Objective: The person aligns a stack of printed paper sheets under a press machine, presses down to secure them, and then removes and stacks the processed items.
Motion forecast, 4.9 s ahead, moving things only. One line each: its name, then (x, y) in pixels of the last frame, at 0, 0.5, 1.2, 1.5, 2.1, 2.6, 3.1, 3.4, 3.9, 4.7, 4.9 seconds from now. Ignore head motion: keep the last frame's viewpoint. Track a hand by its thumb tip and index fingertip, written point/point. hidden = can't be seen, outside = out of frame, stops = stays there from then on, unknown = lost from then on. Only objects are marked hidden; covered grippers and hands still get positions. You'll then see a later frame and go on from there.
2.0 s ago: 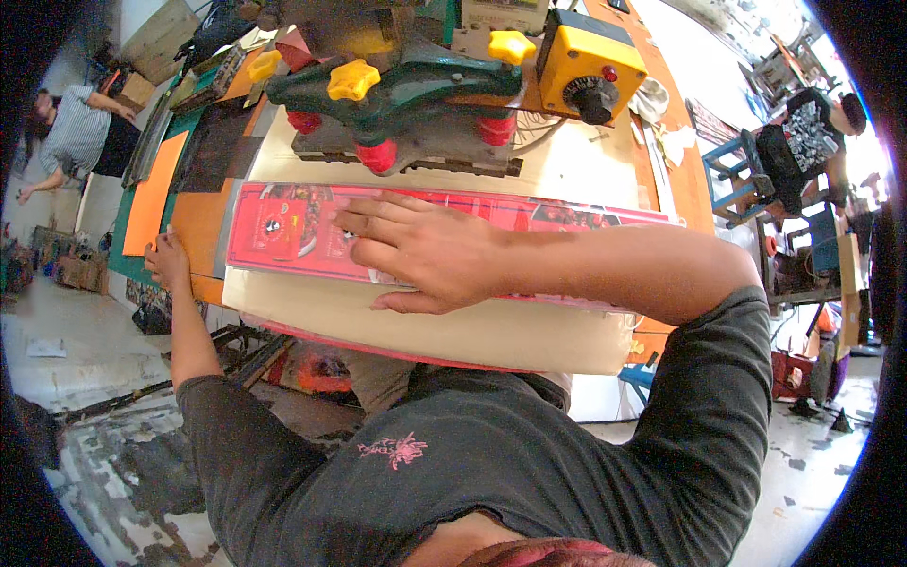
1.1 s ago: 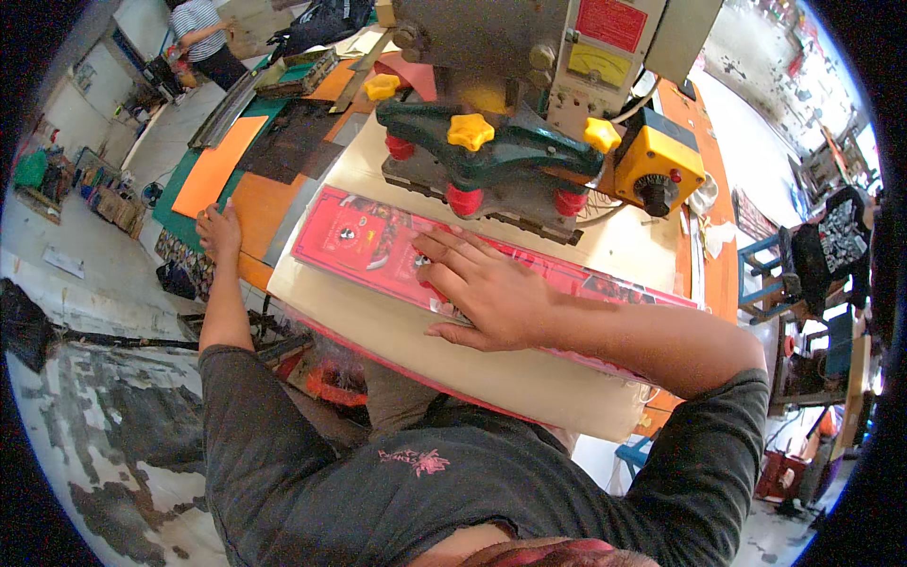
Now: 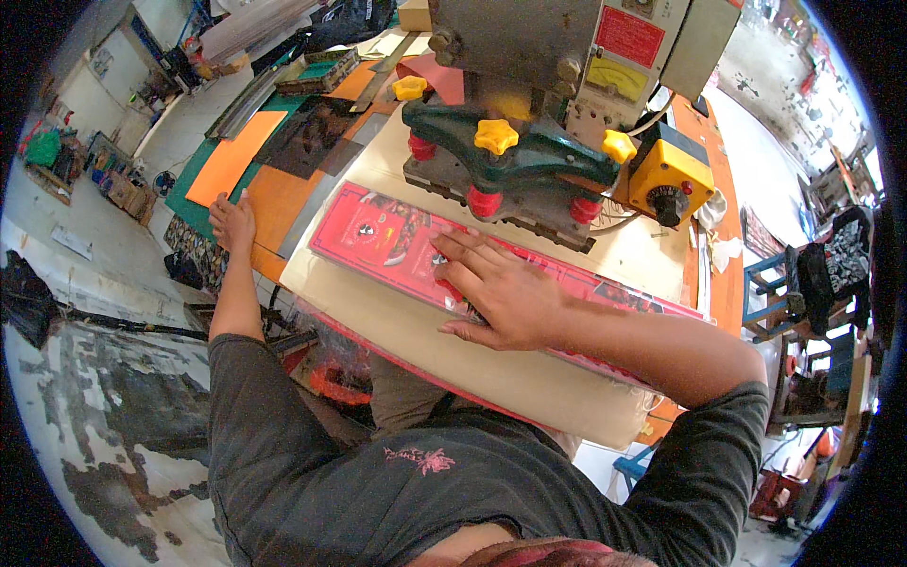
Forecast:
thin stack of red printed sheets: (505, 282) (505, 282) (505, 282) (505, 282) (505, 282) (505, 282) (505, 282) (505, 282) (505, 282) (520, 297) (515, 296)
thick pile of red printed sheets: (255, 26) (255, 26) (255, 26) (255, 26) (255, 26) (255, 26) (255, 26) (281, 139) (292, 133) (312, 135) (312, 135)
left hand: (248, 191)/(225, 193) (248, 190)/(227, 193) (232, 191)/(229, 197) (239, 200)/(245, 205) (250, 213)/(254, 216) (254, 225)/(256, 225) (254, 189)/(245, 185) (269, 155)/(233, 130) (276, 157)/(242, 133) (305, 185)/(340, 210) (310, 183)/(343, 207)
right hand: (453, 325)/(446, 268) (453, 325)/(447, 268) (452, 325)/(447, 268) (454, 322)/(450, 268) (454, 320)/(448, 267) (452, 321)/(445, 266) (454, 320)/(448, 266) (452, 322)/(443, 268) (451, 328)/(444, 271) (743, 345)/(707, 344) (712, 347)/(678, 342)

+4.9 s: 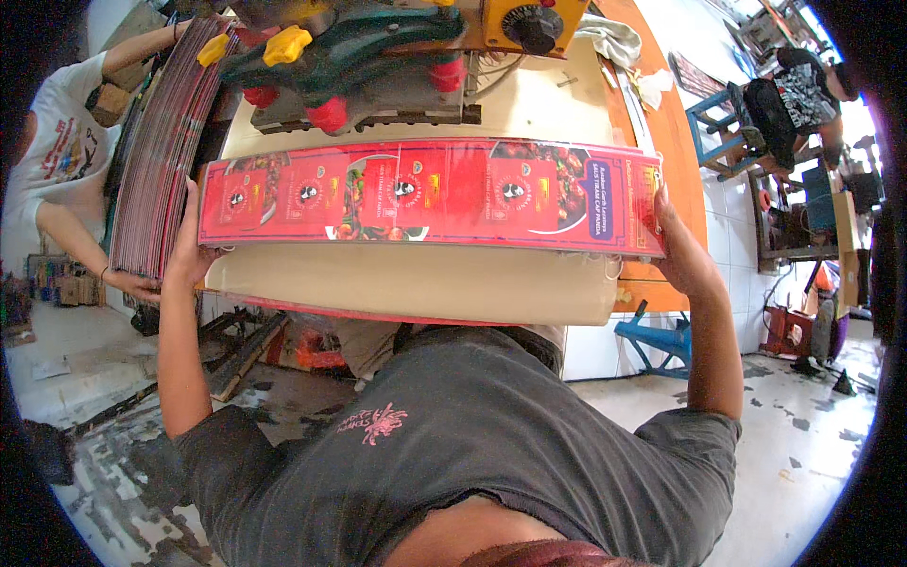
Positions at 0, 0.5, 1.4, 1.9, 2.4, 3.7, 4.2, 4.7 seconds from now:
thin stack of red printed sheets: (425, 196) (443, 198) (423, 251) (445, 243) (431, 245) (420, 286) stops
thick pile of red printed sheets: (163, 149) (163, 149) (163, 149) (163, 149) (163, 149) (163, 149) (194, 114) (200, 118)
left hand: (190, 181)/(234, 186) (190, 185)/(230, 188) (198, 192)/(226, 189) (175, 226)/(214, 222) (204, 254)/(219, 240) (171, 218)/(166, 208) (223, 140)/(198, 105) (207, 137)/(177, 124)
right hand: (667, 188)/(628, 192) (671, 171)/(616, 176) (652, 280)/(614, 267) (665, 239)/(615, 244) (648, 257)/(606, 255) (648, 285)/(613, 274) stops

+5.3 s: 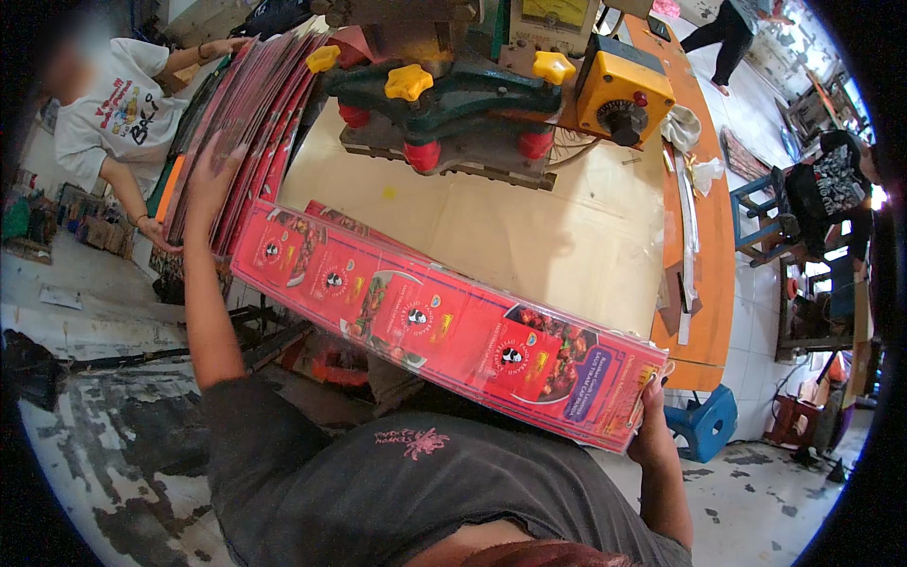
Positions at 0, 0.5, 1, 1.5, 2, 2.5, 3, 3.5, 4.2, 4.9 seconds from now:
thin stack of red printed sheets: (442, 330) (442, 325) (445, 325) (441, 323) (445, 329) (454, 337) (454, 347) (464, 340) (518, 311) (523, 303)
left hand: (236, 153)/(219, 134) (257, 188)/(254, 166) (281, 191)/(284, 173) (195, 213)/(195, 201) (258, 309)/(305, 288) (303, 330)/(357, 311) (317, 325)/(373, 306) (303, 331)/(368, 316) (247, 239)/(297, 252) (300, 247)/(325, 248)
right hand: (662, 382)/(625, 362) (660, 385)/(624, 366) (657, 384)/(625, 368) (654, 381)/(620, 368) (654, 385)/(617, 368) (654, 402)/(617, 381) (634, 423)/(615, 388) (648, 394)/(628, 370) (737, 336)/(706, 318) (756, 320)/(725, 299)

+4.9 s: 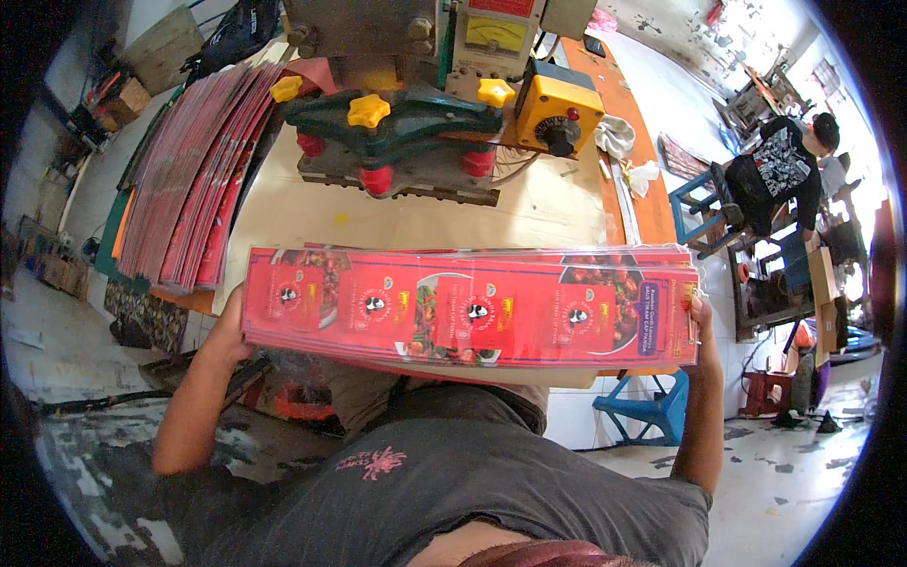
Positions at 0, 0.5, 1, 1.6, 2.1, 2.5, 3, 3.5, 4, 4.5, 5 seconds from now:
thin stack of red printed sheets: (475, 309) (571, 266) (590, 253) (593, 255) (589, 255) (583, 253) (581, 257) (583, 258) (580, 250) (582, 252) (625, 249)
left hand: (262, 275)/(285, 276) (384, 240)/(409, 247) (438, 252)/(457, 257) (430, 252)/(463, 259) (443, 256)/(462, 269) (442, 259)/(466, 266) (433, 264)/(459, 266) (431, 280)/(458, 283) (419, 286)/(446, 286) (420, 290)/(448, 289) (409, 298)/(438, 295)
right hand: (701, 296)/(668, 285) (727, 244)/(704, 233) (717, 220)/(695, 221) (715, 226)/(690, 238) (708, 230)/(687, 262) (694, 248)/(679, 281) (707, 250)/(686, 272) (716, 241)/(695, 243) (730, 246)/(713, 236) (732, 258)/(719, 244) (734, 266)/(723, 251)

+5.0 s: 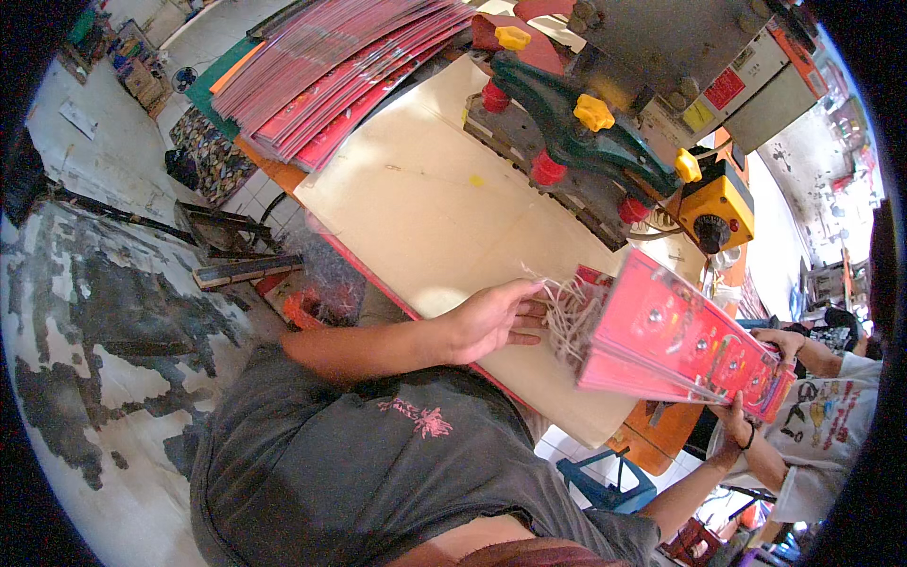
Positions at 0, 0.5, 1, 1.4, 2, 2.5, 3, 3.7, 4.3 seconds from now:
left hand: (540, 284)/(560, 296) (526, 317)/(542, 283) (513, 311)/(535, 266) (485, 251)/(510, 217) (522, 261)/(539, 208) (522, 306)/(547, 256) (508, 352)/(530, 312) (283, 113)/(289, 86) (285, 107)/(297, 83)
right hand: (753, 408)/(751, 391) (737, 447)/(738, 437) (724, 450)/(729, 448) (632, 387)/(648, 367) unknown

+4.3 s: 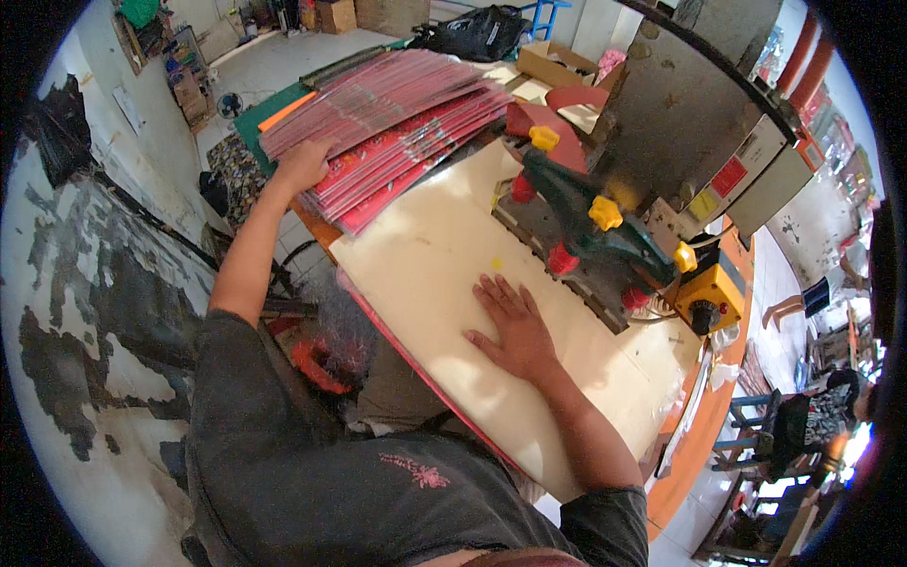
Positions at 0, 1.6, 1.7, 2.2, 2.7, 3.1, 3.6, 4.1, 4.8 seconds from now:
red printed sheet with grey back: (371, 96) (314, 151) (339, 165) (399, 234) (467, 298) (474, 301) (485, 312) (574, 371) (558, 367)
left hand: (323, 165)/(337, 144) (308, 244)/(312, 225) (344, 265)/(346, 239) (400, 301)/(394, 262) (384, 257)/(380, 240) (383, 261)/(380, 244) (357, 254)/(372, 243) (320, 242)/(373, 233) (383, 270)/(386, 246)
right hand: (473, 336)/(483, 290) (475, 333)/(482, 292) (479, 330)/(482, 295) (497, 357)/(492, 346) (577, 388)/(580, 382) (579, 394)/(580, 395) (609, 414)/(608, 412) (680, 468)/(682, 455) (675, 446)/(685, 432)

